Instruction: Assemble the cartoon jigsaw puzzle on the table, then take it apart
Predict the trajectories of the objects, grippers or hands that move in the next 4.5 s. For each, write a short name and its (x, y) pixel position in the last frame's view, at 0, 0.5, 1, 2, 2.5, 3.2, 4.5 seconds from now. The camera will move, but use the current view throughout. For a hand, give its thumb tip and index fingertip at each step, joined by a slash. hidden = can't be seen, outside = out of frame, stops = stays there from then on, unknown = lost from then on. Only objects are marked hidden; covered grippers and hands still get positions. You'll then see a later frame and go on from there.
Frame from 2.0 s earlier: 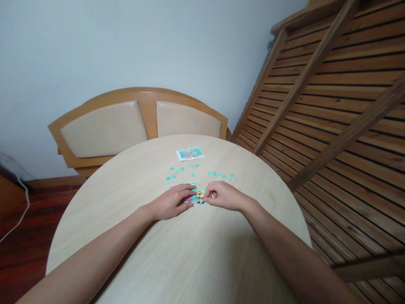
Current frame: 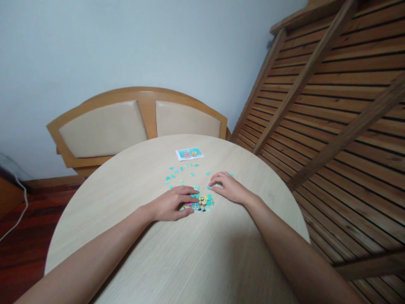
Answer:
teal-green jigsaw piece: (209, 187) (210, 187) (210, 188) (212, 187) (211, 189) (198, 190) (185, 195)
left hand: (193, 212)/(202, 203) (193, 214)/(202, 203) (193, 213)/(202, 202) (192, 206)/(198, 194) (192, 206)/(199, 194) (195, 193)/(195, 194) (184, 190)/(188, 193)
right hand: (211, 188)/(210, 188) (211, 187)/(211, 185) (211, 189)/(213, 187) (212, 188)/(211, 188) (211, 192)/(210, 191) (200, 191)/(203, 192) (201, 203)/(195, 198)

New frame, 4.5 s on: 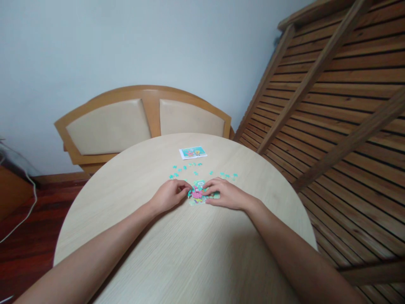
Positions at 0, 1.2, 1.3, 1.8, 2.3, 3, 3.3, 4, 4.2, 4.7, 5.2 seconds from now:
teal-green jigsaw piece: (190, 193) (194, 199) (194, 199) (191, 203) (192, 203) stops
left hand: (189, 189)/(193, 192) (194, 194)/(197, 196) (194, 195)/(197, 196) (193, 198)/(195, 202) (193, 197)/(195, 200) (196, 197)/(199, 198) (197, 197)/(198, 198) (196, 198)/(197, 191) (196, 198)/(197, 191) (196, 198)/(196, 190) (172, 178)/(172, 178)
right hand: (206, 202)/(200, 197) (210, 206)/(205, 199) (209, 206)/(205, 199) (210, 206)/(206, 199) (210, 206)/(206, 199) (210, 206)/(206, 200) (210, 206)/(206, 200) (210, 206)/(206, 200) (210, 207)/(206, 200) (210, 207)/(206, 201) (223, 184)/(219, 180)

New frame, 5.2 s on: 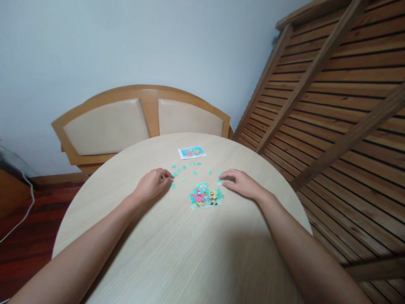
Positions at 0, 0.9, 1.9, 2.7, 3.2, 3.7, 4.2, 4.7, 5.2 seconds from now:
turquoise jigsaw piece: (211, 173) (211, 173) (212, 177) (212, 186) stops
left hand: (171, 178)/(171, 178) (185, 185)/(187, 184) (191, 194)/(196, 188) (191, 198)/(196, 196) stops
right hand: (222, 183)/(218, 180) (215, 188)/(212, 184) (213, 187)/(209, 175) (235, 168)/(231, 166) (236, 174)/(231, 171) (222, 176)/(222, 172) (226, 177)/(224, 173) stops

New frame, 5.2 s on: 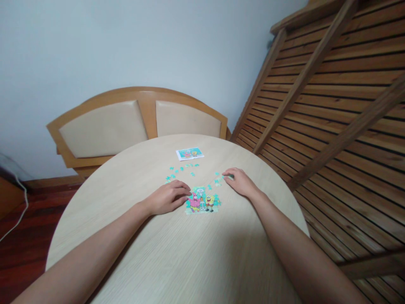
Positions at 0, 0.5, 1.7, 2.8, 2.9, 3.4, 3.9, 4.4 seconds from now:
partly assembled cartoon jigsaw puzzle: (202, 201) (202, 201) (202, 201) (200, 199) (199, 198) (195, 195) stops
turquoise patterned jigsaw piece: (197, 165) (197, 165) (205, 180) (205, 186) (208, 183) (213, 190) (212, 193) (212, 193)
left hand: (188, 199)/(193, 197) (187, 199)/(192, 197) (188, 205)/(194, 197) (193, 211)/(199, 201) (192, 211)/(198, 200) (187, 205)/(193, 196) stops
right hand: (225, 177)/(222, 176) (218, 174)/(215, 171) (208, 180)/(206, 180) (202, 186)/(203, 185) (206, 183)/(206, 182) (213, 189)/(212, 190) (215, 192)/(214, 195) (216, 192)/(215, 195)

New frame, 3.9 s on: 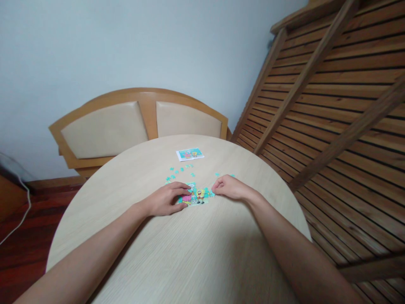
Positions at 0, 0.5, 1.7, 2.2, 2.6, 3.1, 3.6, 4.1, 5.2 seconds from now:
pale green jigsaw piece: hidden hidden (222, 184) (222, 184) (223, 184) (224, 186) (220, 186) (216, 189) (215, 196)
left hand: (186, 205)/(193, 197) (186, 205)/(193, 197) (169, 183)/(170, 182) (170, 182)/(172, 183) (187, 201)/(193, 194) stops
right hand: (215, 193)/(213, 196) (216, 193)/(215, 196) (232, 176)/(230, 175) (229, 177)/(228, 176) (222, 185)/(223, 185) (225, 189)/(223, 187) (220, 190)/(218, 189) (216, 193)/(214, 189) (214, 196)/(214, 195)

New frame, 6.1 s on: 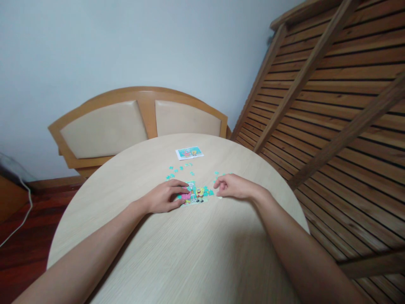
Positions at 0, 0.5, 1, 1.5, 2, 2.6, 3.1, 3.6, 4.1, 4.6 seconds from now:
pale green jigsaw piece: (220, 198) (219, 200) (221, 201) (195, 197) (179, 202) (183, 204) (184, 203) hidden hidden hidden
left hand: (185, 201)/(191, 195) (185, 201)/(191, 194) (189, 201)/(194, 194) (195, 198)/(195, 201) (177, 200)/(173, 205) (180, 201)/(175, 206) (182, 204)/(177, 204) (185, 207)/(194, 195) stops
right hand: (218, 196)/(214, 190) (221, 202)/(219, 199) (224, 204)/(220, 198) (193, 203)/(197, 194) (197, 198)/(193, 192) (193, 211)/(188, 206) (193, 212)/(187, 207) (229, 175)/(222, 175) (223, 179)/(220, 177) (219, 180)/(218, 179)

